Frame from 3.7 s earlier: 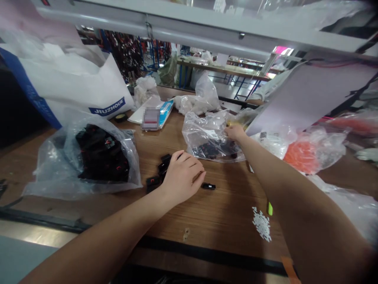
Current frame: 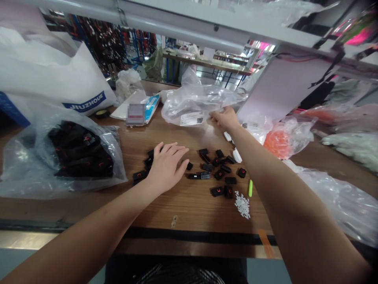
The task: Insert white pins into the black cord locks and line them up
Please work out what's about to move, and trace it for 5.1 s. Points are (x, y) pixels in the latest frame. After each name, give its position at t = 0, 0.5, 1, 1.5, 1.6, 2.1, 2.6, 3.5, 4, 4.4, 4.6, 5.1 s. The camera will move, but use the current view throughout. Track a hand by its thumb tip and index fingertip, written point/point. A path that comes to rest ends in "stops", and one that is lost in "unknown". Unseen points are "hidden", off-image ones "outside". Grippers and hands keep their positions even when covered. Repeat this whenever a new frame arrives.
clear plastic bag with white label: (198, 106) (176, 111) (183, 119) (188, 123) stops
black cord lock: (190, 166) (190, 166) (190, 166) (190, 166) (190, 166) (187, 165) (192, 165) (203, 212) (200, 215) (203, 213) (201, 211) (204, 218)
left hand: (187, 161)/(189, 153) (185, 161)/(188, 155) (186, 163)/(189, 157) (187, 163)/(189, 158) (186, 162)/(189, 158) (181, 158)/(186, 159) (192, 171)/(200, 159) (207, 216)/(207, 212) (193, 213)/(207, 221) (195, 200)/(207, 200) (204, 217)/(200, 206) (205, 221)/(204, 216)
right hand: (211, 112)/(212, 112) (198, 103)/(200, 110) (208, 115)/(207, 115) (232, 122)/(230, 123) (231, 128)/(230, 129) (194, 163)/(194, 164) (195, 170)/(197, 171) (255, 191)/(251, 193) (254, 200)/(248, 202) (252, 201)/(247, 203) (251, 202)/(248, 204) (234, 211)/(234, 216)

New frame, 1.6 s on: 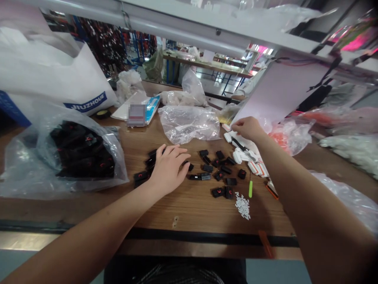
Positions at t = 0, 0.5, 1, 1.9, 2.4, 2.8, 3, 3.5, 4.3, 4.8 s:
black cord lock: (190, 166) (189, 165) (194, 166) (205, 213) (201, 216) (205, 214) (203, 212) (206, 218) (202, 219) (202, 218)
left hand: (187, 162)/(191, 159) (183, 159)/(188, 160) (194, 171)/(202, 160) (208, 217)/(208, 213) (194, 214)/(209, 222) (197, 201)/(209, 201) (205, 218)/(201, 206) (206, 221)/(205, 217) (201, 220)/(204, 223) (199, 220)/(203, 221)
right hand: (232, 129)/(231, 130) (195, 164)/(196, 165) (197, 170)/(199, 172) (255, 192)/(252, 195) (255, 201)/(248, 203) (253, 202)/(248, 204) (252, 203)/(249, 205) (236, 212)/(235, 216) (212, 221)/(211, 226) (212, 226)/(205, 225)

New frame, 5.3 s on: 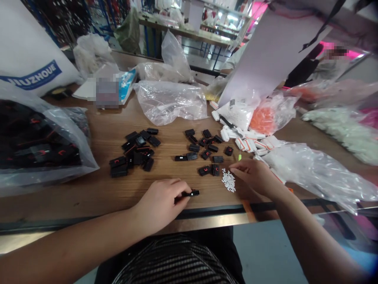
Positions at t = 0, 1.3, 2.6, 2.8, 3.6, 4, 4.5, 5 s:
black cord lock: (191, 193) (191, 193) (187, 193) (189, 193) (180, 166) stops
black cord lock: (192, 157) (192, 157) (192, 157) (192, 157) (192, 156) (196, 161) (190, 194) (191, 193)
left hand: (186, 197)/(189, 196) (186, 196)/(189, 196) (185, 196)/(188, 198) (185, 196)/(187, 196) (174, 170)/(177, 167) (174, 168)/(179, 163) (191, 196)/(192, 193) (191, 197)/(194, 193)
right hand: (233, 169)/(231, 173) (235, 164)/(236, 170) (195, 194)/(195, 198) (197, 195)/(192, 195) (195, 159)/(185, 150) (198, 162)/(190, 154) (207, 191)/(203, 187) (233, 174)/(231, 177)

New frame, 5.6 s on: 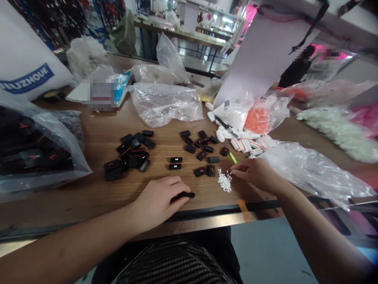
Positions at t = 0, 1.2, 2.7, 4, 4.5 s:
right hand: (235, 171)/(233, 174) (191, 193)/(191, 198) (233, 169)/(232, 172) (196, 191)/(198, 196) (191, 195)/(190, 198)

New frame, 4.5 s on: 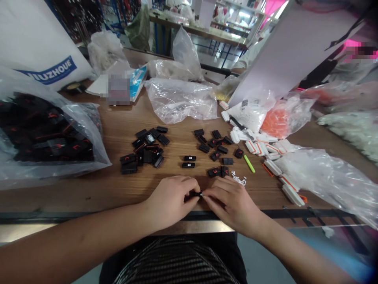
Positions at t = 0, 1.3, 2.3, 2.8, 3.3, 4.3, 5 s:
black cord lock: (197, 194) (188, 170) stops
black cord lock: (227, 161) (229, 162) (201, 196) (201, 195) (201, 196) (197, 196) (202, 195)
left hand: (196, 197)/(197, 197) (188, 176)/(189, 174) (200, 199)/(204, 193) (200, 198)/(203, 193) (198, 199)/(198, 196) stops
right hand: (206, 196)/(204, 199) (233, 166)/(226, 160) (249, 178)/(246, 178) (249, 177)/(246, 176) (248, 176)/(249, 177) (206, 196)/(204, 201) (245, 178)/(243, 181)

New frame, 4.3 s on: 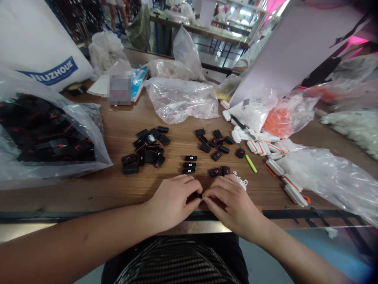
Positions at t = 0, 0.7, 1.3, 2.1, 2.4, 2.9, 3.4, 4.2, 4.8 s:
black cord lock: (198, 196) (203, 195) (202, 195) (198, 196) (198, 196) (199, 193) (187, 176) stops
black cord lock: (226, 170) (226, 170) (226, 170) (226, 170) (226, 170) (226, 170) (226, 170) (219, 215) (207, 203)
left hand: (199, 198)/(199, 197) (199, 198)/(199, 196) (200, 197)/(199, 196) (197, 199)/(198, 197) (198, 199)/(198, 198) (196, 196)/(195, 196) (182, 178)/(179, 180) (211, 219)/(216, 213) (206, 207)/(206, 203)
right hand: (207, 197)/(205, 201) (247, 178)/(245, 181) (246, 180)/(246, 185) (208, 195)/(210, 201) (208, 197)/(208, 203) (214, 198)/(209, 195) (247, 174)/(243, 173) (212, 214)/(202, 181) (251, 182)/(246, 184)

